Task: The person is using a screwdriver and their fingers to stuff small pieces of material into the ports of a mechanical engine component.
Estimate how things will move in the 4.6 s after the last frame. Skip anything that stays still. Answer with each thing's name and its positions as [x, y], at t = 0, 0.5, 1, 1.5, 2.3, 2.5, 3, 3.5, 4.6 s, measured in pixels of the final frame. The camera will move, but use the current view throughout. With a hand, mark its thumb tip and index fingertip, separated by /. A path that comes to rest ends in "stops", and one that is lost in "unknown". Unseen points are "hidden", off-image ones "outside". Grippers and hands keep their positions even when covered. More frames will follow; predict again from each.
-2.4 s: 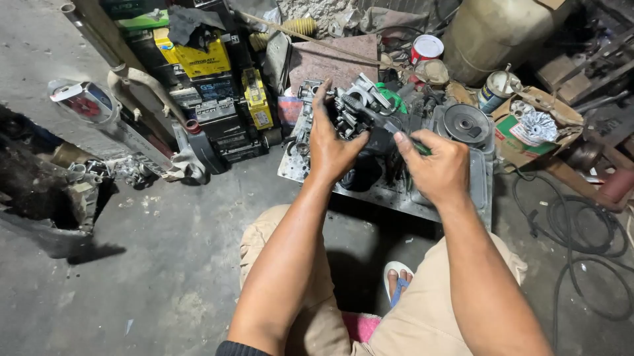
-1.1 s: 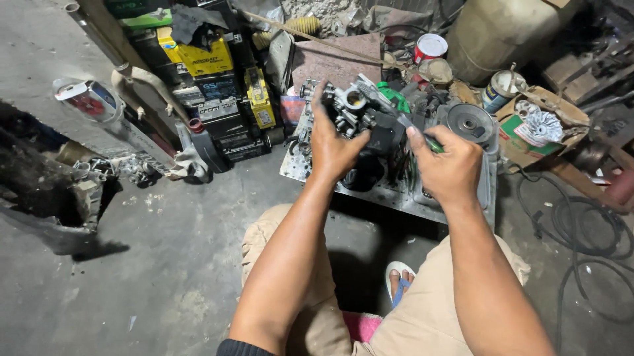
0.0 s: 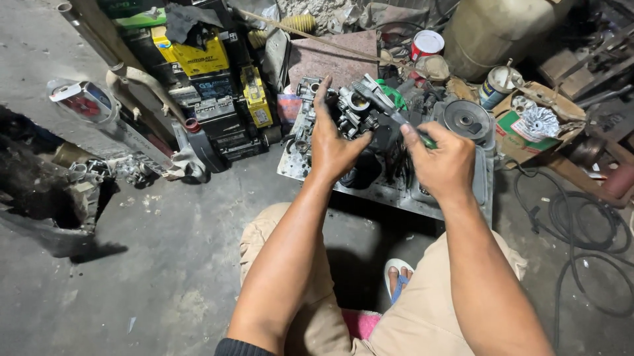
silver metal carburetor body: [357, 107] [356, 105] [356, 104] [357, 104] [365, 106] [374, 109] [382, 119] [383, 121] [353, 104]
green-handled toothbrush: [398, 118] [391, 124] [389, 130] [398, 120] [438, 91] [411, 91] [438, 78] [436, 78] [403, 118]
left hand: [367, 132]/[324, 76] [366, 130]/[318, 77] [362, 132]/[317, 76] [363, 129]/[316, 74] [373, 137]/[332, 80] [380, 141]/[343, 82] [396, 151]/[360, 87] [388, 128]/[370, 123] [369, 133]/[324, 90]
right hand: [407, 127]/[414, 137] [398, 132]/[407, 144] [400, 138]/[410, 148] [409, 131]/[418, 141] [406, 121]/[424, 122] [383, 123]/[407, 110] [411, 106]/[415, 111] [409, 110]/[412, 112] [417, 130]/[414, 132]

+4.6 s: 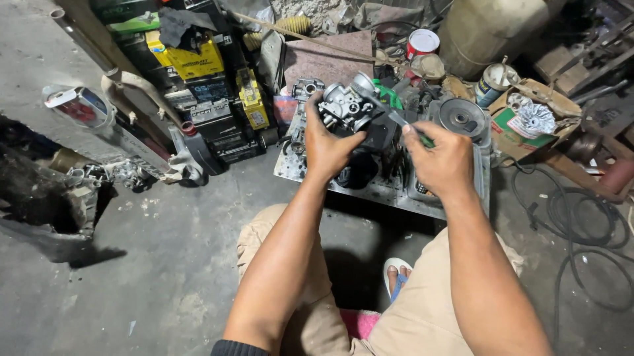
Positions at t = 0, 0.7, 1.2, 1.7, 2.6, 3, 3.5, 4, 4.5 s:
silver metal carburetor body: [347, 105] [331, 100] [352, 110] [368, 118] [363, 117] [363, 116] [356, 112] [359, 116] [354, 113]
green-handled toothbrush: [396, 118] [377, 132] [405, 117] [405, 118] [413, 117] [403, 119] [415, 115] [403, 116] [417, 109]
left hand: [363, 133]/[318, 91] [349, 131]/[305, 90] [360, 141]/[328, 91] [366, 151]/[346, 98] [364, 148]/[340, 94] [363, 147]/[340, 94] [359, 144]/[332, 93] stops
right hand: [410, 129]/[408, 131] [398, 147]/[398, 142] [420, 124]/[430, 124] [421, 125]/[430, 115] [428, 125]/[438, 121] [422, 130]/[432, 126] [434, 125]/[444, 120] [420, 127]/[430, 121] [432, 124]/[442, 122]

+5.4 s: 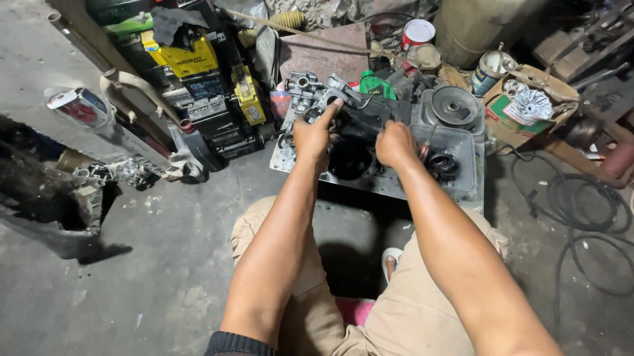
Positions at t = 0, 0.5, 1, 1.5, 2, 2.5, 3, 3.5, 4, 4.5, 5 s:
silver metal carburetor body: [333, 101] [348, 84] [364, 120] [355, 134] [352, 134] [352, 136] [338, 129] stops
green-handled toothbrush: [371, 125] [363, 140] hidden hidden hidden hidden hidden hidden hidden hidden hidden
left hand: [348, 96]/[321, 107] [341, 81]/[320, 105] [359, 113]/[332, 120] [342, 128]/[331, 129] [349, 140]/[332, 130] [350, 137]/[331, 120] [360, 122]/[343, 104] [409, 121]/[400, 100] [421, 115]/[412, 95] [395, 103]/[385, 82] [386, 97]/[374, 79]
right hand: [382, 133]/[386, 129] [375, 140]/[376, 133] [368, 137]/[375, 115] [350, 152]/[365, 138] [352, 153]/[359, 143] [354, 151]/[364, 140] [368, 132]/[377, 128] [436, 128]/[438, 122] [426, 142]/[432, 139] [419, 140]/[421, 138] [416, 145]/[422, 136]

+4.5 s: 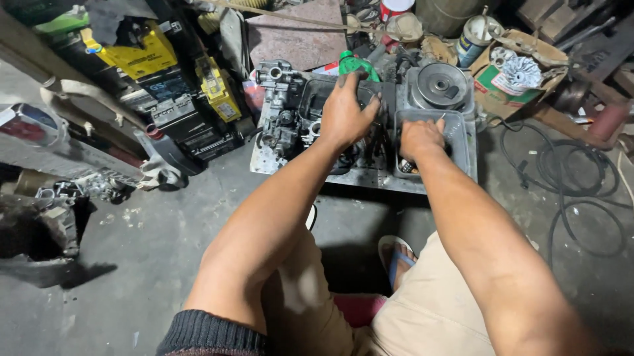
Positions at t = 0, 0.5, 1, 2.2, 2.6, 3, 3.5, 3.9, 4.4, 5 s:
green-handled toothbrush: hidden hidden hidden hidden hidden hidden [367, 138] [369, 72] [366, 66] [361, 86]
small silver and black engine fitting: hidden hidden hidden [330, 90] [332, 84] [308, 76] [309, 74] [306, 68] [309, 64] [320, 68]
left hand: [378, 99]/[365, 76] [368, 94]/[353, 74] [360, 95]/[344, 76] [330, 78]/[328, 80] [345, 86]/[320, 69] [312, 59]/[307, 67] [308, 59]/[317, 77] [286, 57]/[294, 56] [293, 44]/[298, 50] [313, 50]/[310, 52]
right hand: [404, 133]/[407, 130] [402, 138]/[407, 127] [402, 143]/[409, 120] [330, 104]/[338, 76] [342, 94]/[345, 73] [356, 109]/[361, 91] [362, 131]/[362, 112] [375, 72]/[386, 77] [387, 71]/[390, 72] [372, 93]/[367, 91]

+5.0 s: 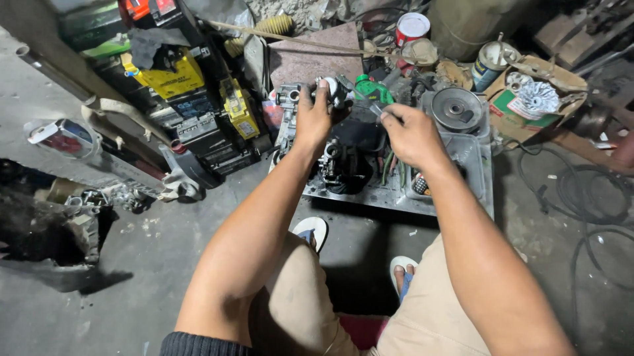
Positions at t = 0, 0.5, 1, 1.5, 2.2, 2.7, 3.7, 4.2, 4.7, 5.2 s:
left hand: [330, 76]/[327, 77] [329, 81]/[324, 79] [339, 83]/[332, 80] [321, 82]/[318, 84] [314, 82]/[330, 93] [317, 83]/[332, 89] [314, 82]/[321, 83] [317, 77]/[321, 82] [351, 96]/[330, 76] [352, 100]/[330, 81]

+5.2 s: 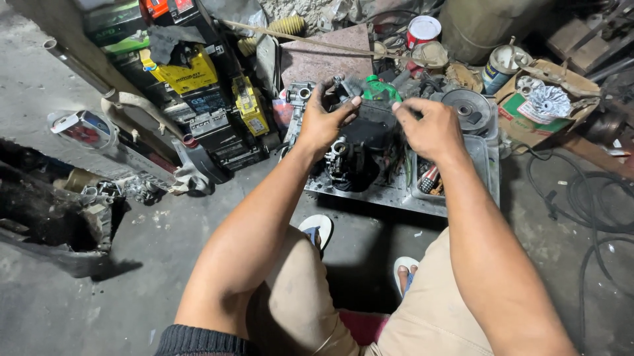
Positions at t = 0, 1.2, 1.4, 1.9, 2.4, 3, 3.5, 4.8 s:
small silver and black engine fitting: [344, 93] [351, 97] [347, 97] [347, 100] [350, 99] [351, 102] [355, 105] [353, 98]
left hand: [361, 98]/[339, 79] [361, 120]/[347, 77] [356, 119]/[340, 80] [359, 119]/[346, 78] [363, 119]/[350, 79] [362, 112]/[349, 79] [358, 115]/[344, 90] [358, 101]/[346, 88]
right hand: [400, 112]/[398, 110] [406, 111]/[404, 114] [405, 119]/[403, 119] [399, 115]/[405, 109] [410, 109]/[414, 103] [409, 109]/[417, 107] [405, 112]/[413, 110] [390, 110]/[384, 110]

